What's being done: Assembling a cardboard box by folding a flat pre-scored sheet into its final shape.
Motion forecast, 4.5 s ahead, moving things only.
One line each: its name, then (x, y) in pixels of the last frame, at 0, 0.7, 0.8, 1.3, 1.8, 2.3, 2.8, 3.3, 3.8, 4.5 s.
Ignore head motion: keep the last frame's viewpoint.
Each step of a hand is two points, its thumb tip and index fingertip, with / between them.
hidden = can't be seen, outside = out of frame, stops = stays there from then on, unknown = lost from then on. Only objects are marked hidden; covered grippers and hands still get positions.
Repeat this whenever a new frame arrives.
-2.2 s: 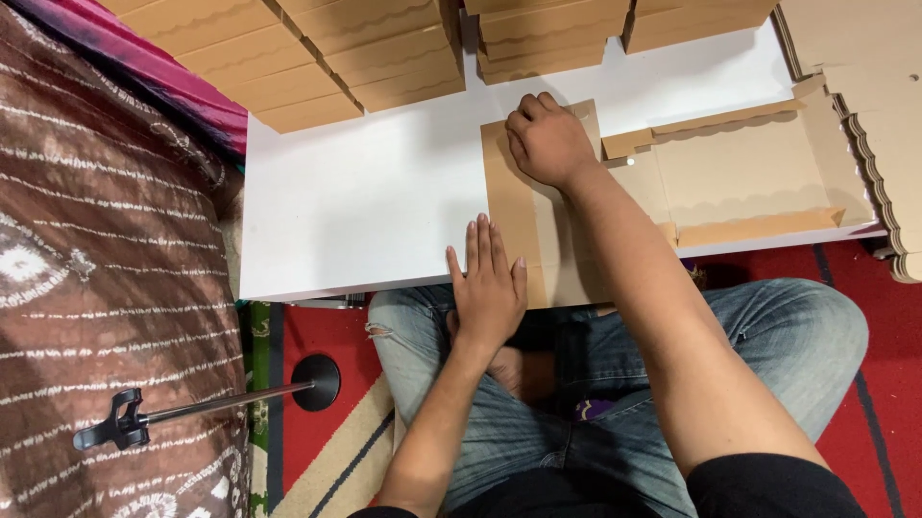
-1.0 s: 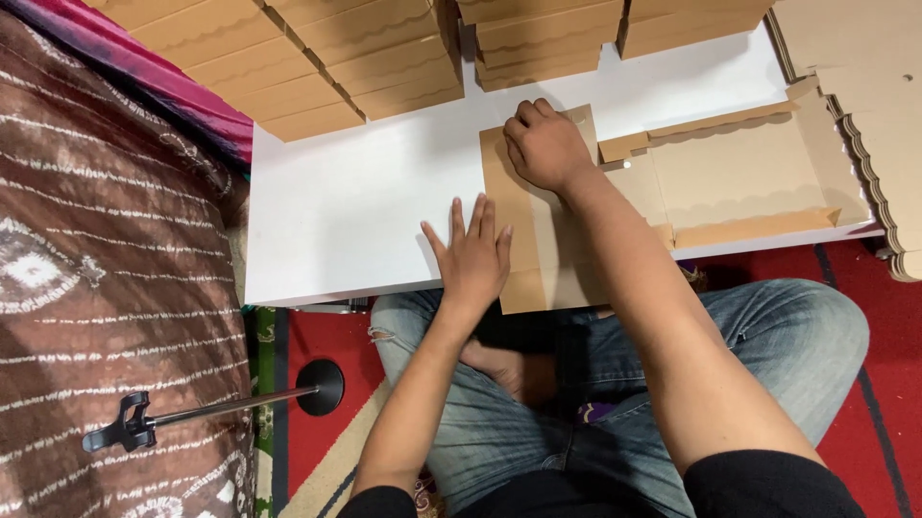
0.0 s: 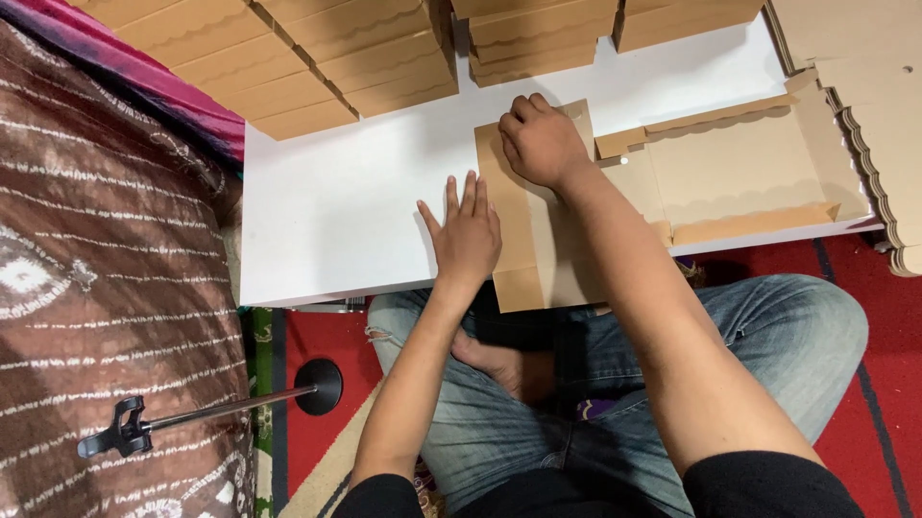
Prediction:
left hand: (489, 207)/(480, 181) (504, 278)/(496, 250) (503, 274)/(495, 248) (490, 192)/(484, 165) (493, 187)/(482, 161) (510, 257)/(492, 228) (524, 288)/(501, 263) (504, 204)/(498, 198) (504, 194)/(497, 196) (525, 284)/(508, 287)

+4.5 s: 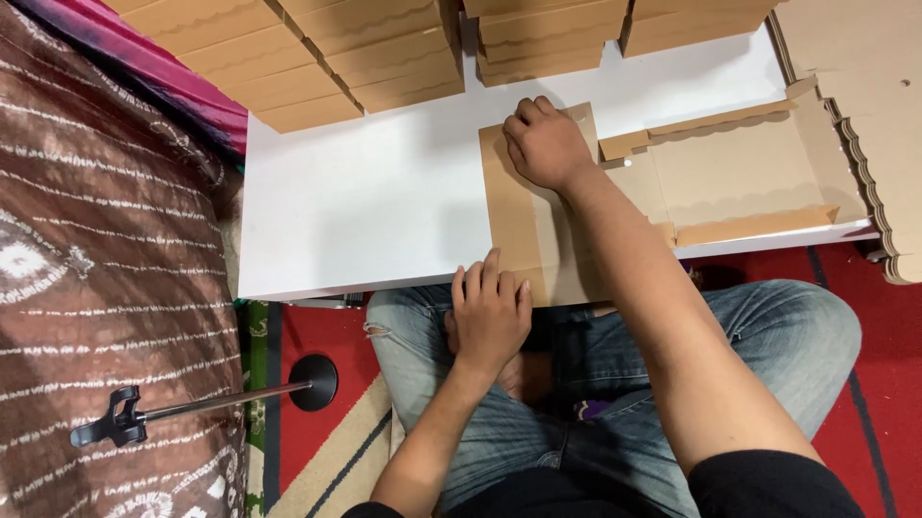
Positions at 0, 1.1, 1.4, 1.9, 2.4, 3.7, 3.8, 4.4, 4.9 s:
left hand: (526, 283)/(510, 285) (488, 179)/(490, 164) (492, 213)/(488, 184) (498, 259)/(489, 212) (499, 263)/(486, 192) (489, 248)/(498, 243) (490, 259)/(501, 220) (505, 268)/(494, 170) (502, 268)/(497, 184)

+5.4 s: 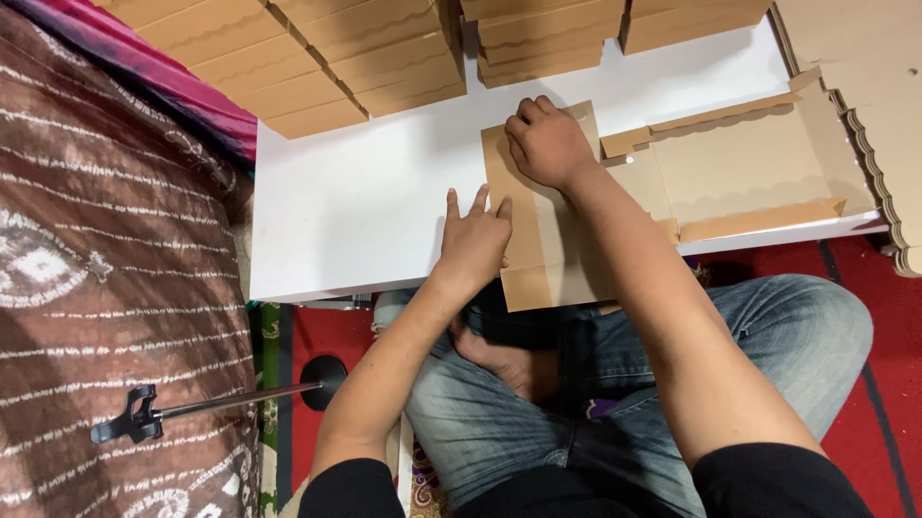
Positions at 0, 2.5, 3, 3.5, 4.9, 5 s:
flat brown cardboard box blank: (644, 184) hidden (630, 142) (620, 189) (608, 206) (605, 206)

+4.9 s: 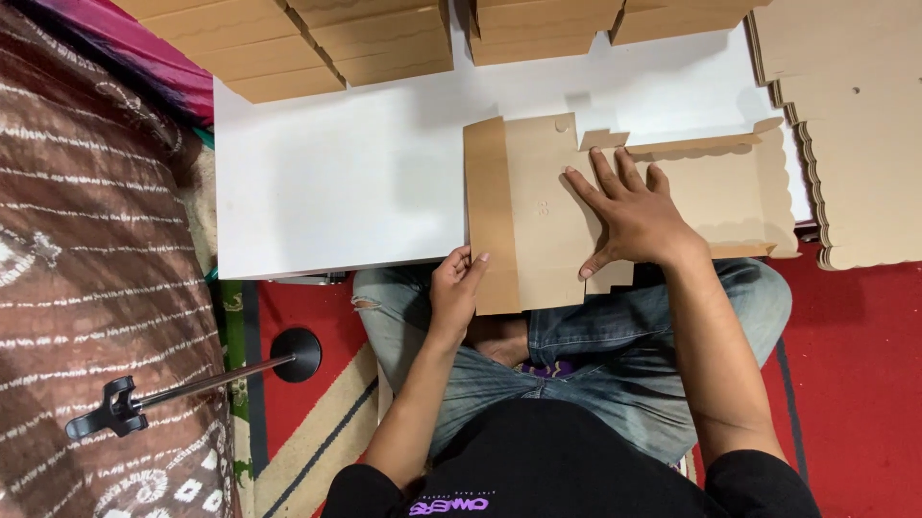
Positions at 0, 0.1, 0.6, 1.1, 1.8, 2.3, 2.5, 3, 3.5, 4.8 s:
flat brown cardboard box blank: (605, 209) (603, 210) (546, 202) (546, 196) (576, 185) (571, 187) (575, 181) (572, 185) (593, 178) (596, 180)
left hand: (484, 255)/(482, 247) (483, 254)/(482, 248) (430, 247)/(427, 240) (490, 255)/(476, 213) (590, 249)/(554, 179) (598, 244)/(576, 178) (603, 241)/(587, 177) (593, 256)/(593, 208) (530, 203)/(519, 165) (538, 166)/(519, 127)
right hand: (578, 286)/(569, 173) (576, 286)/(567, 172) (526, 274)/(510, 174) (514, 266)/(505, 160) (590, 257)/(580, 240) (595, 281)/(593, 265) (618, 255)/(609, 234) (588, 203)/(623, 142) (615, 188)/(621, 148) (562, 141)/(566, 99)

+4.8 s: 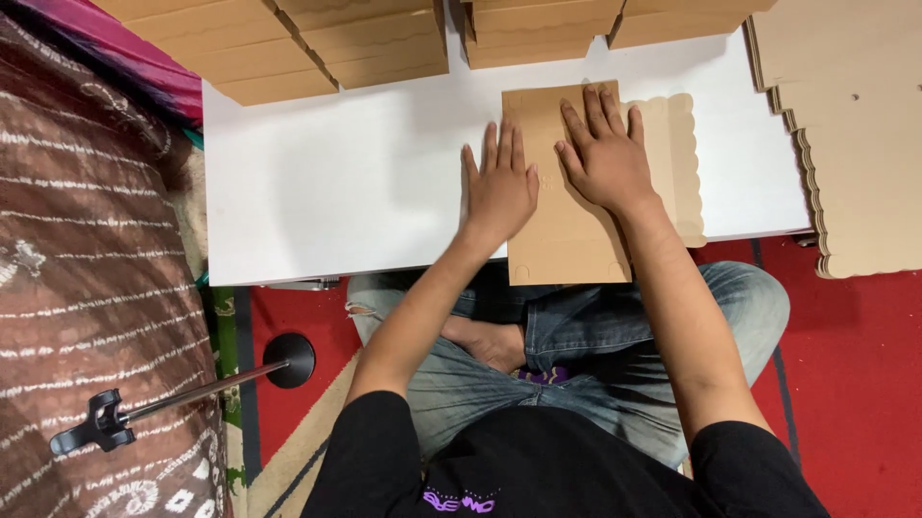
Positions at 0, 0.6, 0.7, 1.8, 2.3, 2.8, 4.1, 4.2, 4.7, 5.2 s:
left hand: (535, 168)/(515, 128) (525, 262)/(518, 227) (520, 268)/(516, 238) (526, 224)/(521, 193) (541, 161)/(522, 123) (541, 223)/(525, 183) (523, 186)/(504, 157) (523, 199)/(505, 171) (522, 257)/(510, 230) (512, 215)/(501, 216)

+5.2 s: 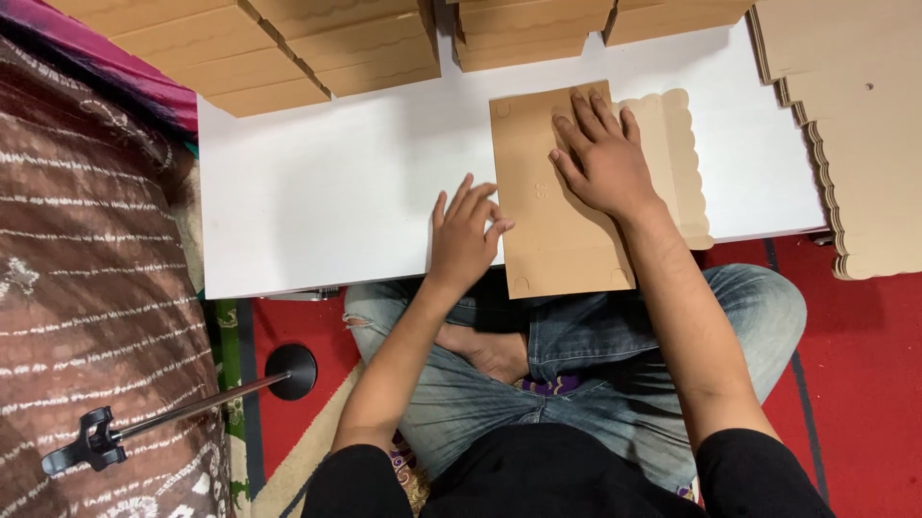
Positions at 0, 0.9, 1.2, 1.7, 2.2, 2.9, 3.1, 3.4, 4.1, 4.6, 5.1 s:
left hand: (506, 221)/(496, 223) (495, 136)/(475, 149) stops
right hand: (555, 153)/(555, 119) (556, 153)/(556, 119) (555, 153)/(556, 118) (535, 176)/(545, 175) (504, 198)/(522, 187) (498, 254)/(510, 231) (497, 257)/(502, 233) (497, 229)/(500, 207) (492, 200)/(492, 176) (495, 238)/(491, 220) (491, 257)/(494, 243)

